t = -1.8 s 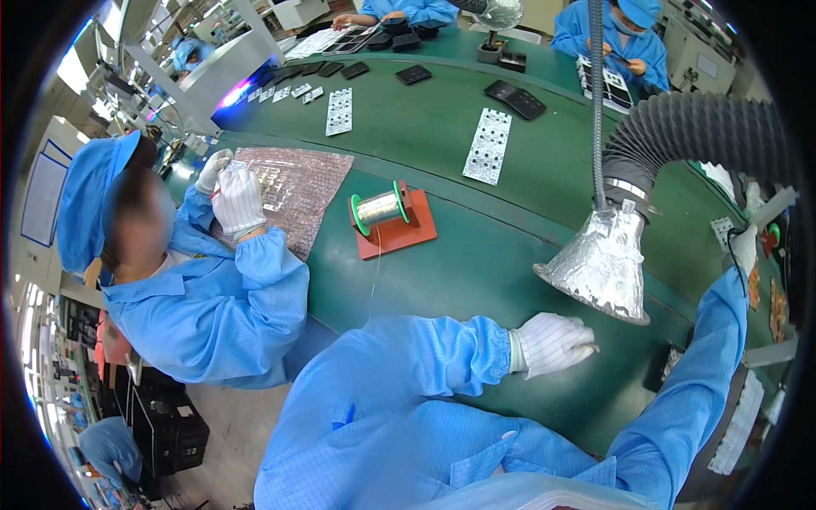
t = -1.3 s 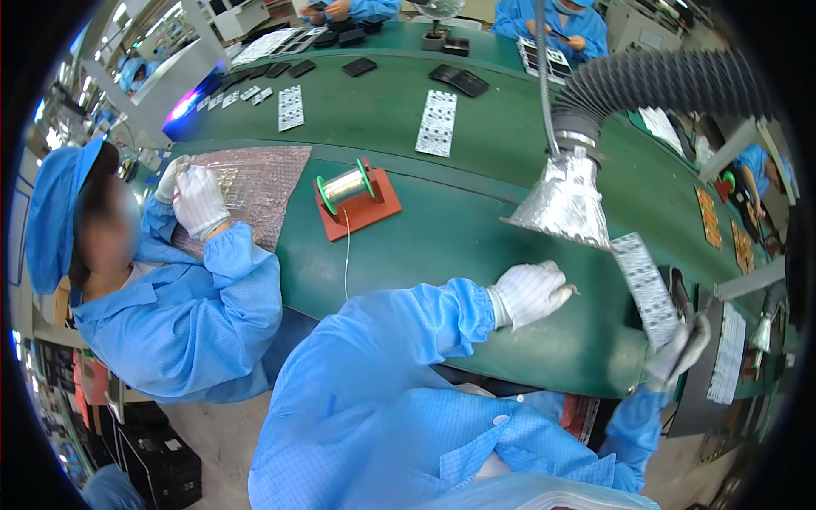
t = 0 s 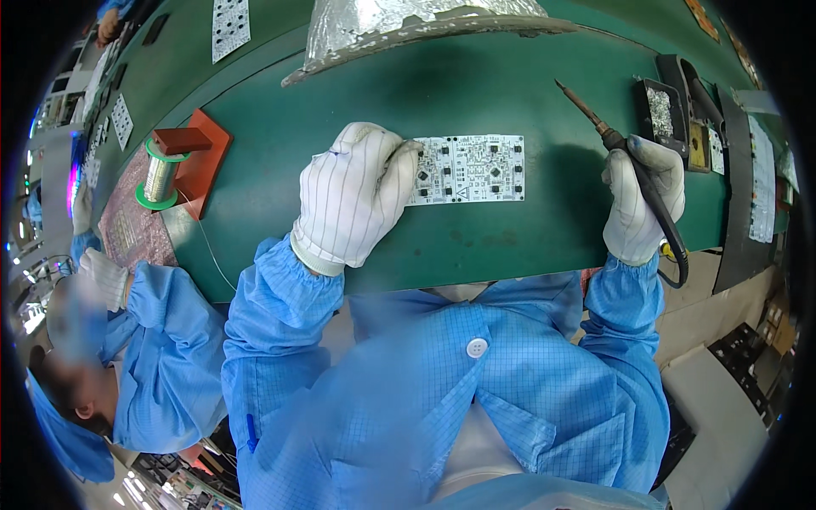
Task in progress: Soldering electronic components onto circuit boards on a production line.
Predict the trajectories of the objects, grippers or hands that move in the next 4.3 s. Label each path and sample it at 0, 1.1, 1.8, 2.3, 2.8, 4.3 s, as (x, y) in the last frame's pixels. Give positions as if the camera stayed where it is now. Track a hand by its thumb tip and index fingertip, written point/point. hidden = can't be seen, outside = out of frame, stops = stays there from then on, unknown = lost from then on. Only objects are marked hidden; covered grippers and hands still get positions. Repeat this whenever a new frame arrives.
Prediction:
white and orange circuit board panel: (431, 170) (439, 175) (413, 173) (411, 171) (439, 165) (448, 161)
black-handled soldering iron: (627, 156) (621, 160) (615, 151) (614, 150) (613, 146) (621, 141)
thin solder wire: (416, 143) (446, 150) (409, 140) (359, 109) (355, 134) (358, 127)
left hand: (411, 158)/(399, 149) (420, 181)/(439, 160) (397, 155)/(349, 163) (356, 133)/(320, 140) (381, 178)/(333, 162) (348, 144)/(330, 150)
right hand: (619, 156)/(631, 145) (609, 157)/(622, 145) (609, 151)/(622, 140) (609, 151)/(621, 137) (606, 147)/(620, 134) (604, 132)/(605, 102)

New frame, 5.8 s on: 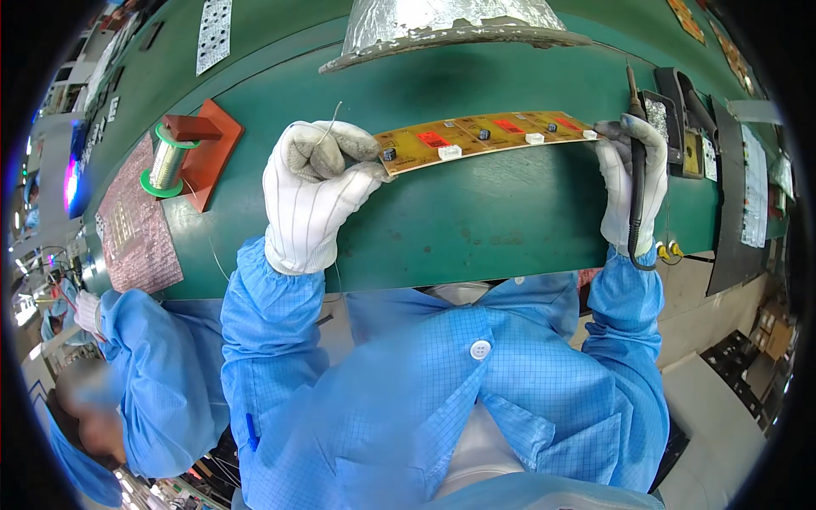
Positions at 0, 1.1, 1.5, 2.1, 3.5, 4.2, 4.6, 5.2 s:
white and orange circuit board panel: (487, 134) (490, 123) (496, 172) (500, 176) (522, 184) stops
black-handled soldering iron: (637, 150) (652, 145) (650, 150) (651, 152) (665, 160) stops
thin solder wire: (334, 119) (342, 100) (354, 104) (360, 105) (378, 106) stops
left hand: (374, 170)/(330, 159) (377, 148)/(348, 139) (377, 126)/(365, 151) (384, 125)/(372, 154) (404, 129)/(390, 153) stops
right hand: (605, 146)/(623, 121) (611, 150)/(643, 129) (624, 156)/(640, 129) (626, 155)/(642, 131) (643, 164)/(654, 138) stops

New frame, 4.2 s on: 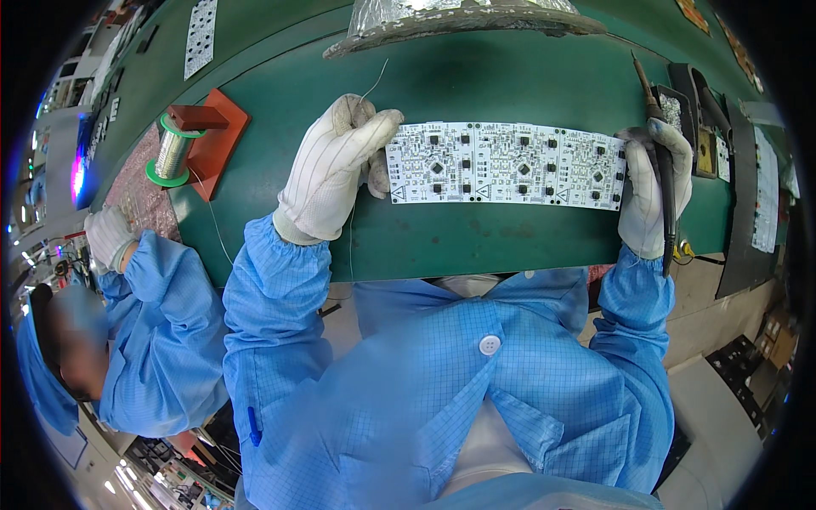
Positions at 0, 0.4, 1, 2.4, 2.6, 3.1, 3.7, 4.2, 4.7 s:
white and orange circuit board panel: (507, 163) (506, 163) (508, 164) (505, 156) (510, 136) (508, 118) (500, 104) (497, 103) (485, 110)
black-handled soldering iron: (660, 143) (660, 143) (660, 144) (657, 150) (661, 151) (658, 146) (658, 144) (654, 142) (630, 142)
thin solder wire: (367, 93) (364, 93) (366, 93) (352, 85) (339, 85) (335, 85) (376, 99) (375, 100) (354, 76)
left hand: (392, 116)/(382, 136) (390, 115)/(381, 135) (390, 115)/(381, 137) (383, 115)/(369, 129) (379, 125)/(357, 122) (382, 141)/(351, 123) (396, 150)/(371, 133) (394, 149)/(371, 134) (382, 104)/(364, 97)
right hand: (638, 147)/(651, 122) (637, 146)/(648, 122) (636, 148)/(647, 122) (628, 147)/(643, 124) (633, 146)/(649, 124) (626, 143)/(646, 122) (620, 148)/(646, 123) (615, 145)/(639, 120) (601, 129)/(611, 112)

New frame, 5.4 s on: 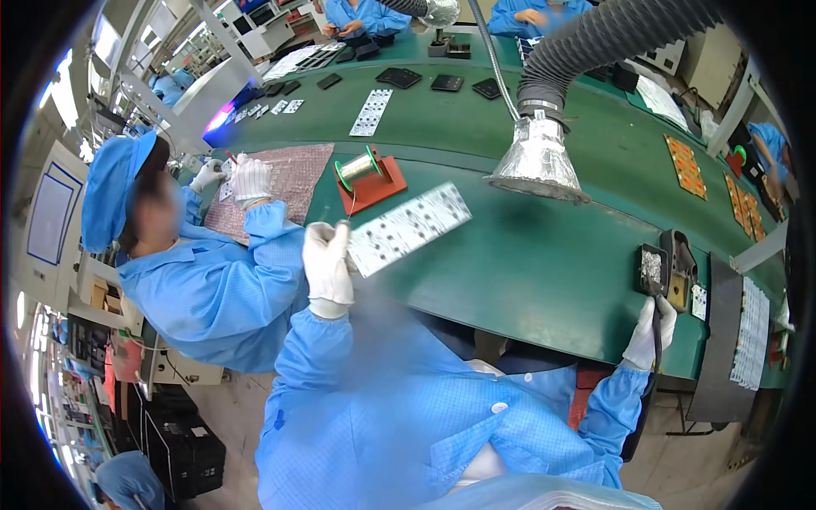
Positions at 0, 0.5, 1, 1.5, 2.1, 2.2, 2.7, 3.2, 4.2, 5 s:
white and orange circuit board panel: (408, 229) (466, 137) (463, 121) stops
white and orange circuit board panel: (686, 167) (686, 167) (686, 167) (686, 167) (672, 135) (676, 140) (684, 242) (569, 261) (517, 265) (515, 268)
black-handled soldering iron: (657, 316) (655, 314) (678, 268) (693, 188) (692, 169) (691, 166) (740, 274) (607, 274) (606, 293) (574, 331)
thin solder wire: (349, 217) (428, 137) (462, 149) (461, 148) (460, 150) (458, 149) (458, 148) (432, 216) (531, 293) (490, 265)
left hand: (344, 223)/(339, 233) (443, 142)/(435, 142) (475, 156)/(470, 156) (480, 158)/(470, 157) (478, 161)/(467, 161) (478, 160)/(467, 159) (480, 156)/(466, 159) (435, 227)/(435, 237) (518, 292)/(515, 286) (483, 265)/(478, 260)
right hand: (652, 300)/(659, 299) (650, 298)/(656, 297) (683, 256)/(687, 243) (690, 181)/(695, 181) (681, 161)/(685, 161) (692, 156)/(700, 153) (731, 266)/(733, 256) (596, 266)/(603, 258) (599, 295)/(610, 287) (568, 331)/(577, 322)

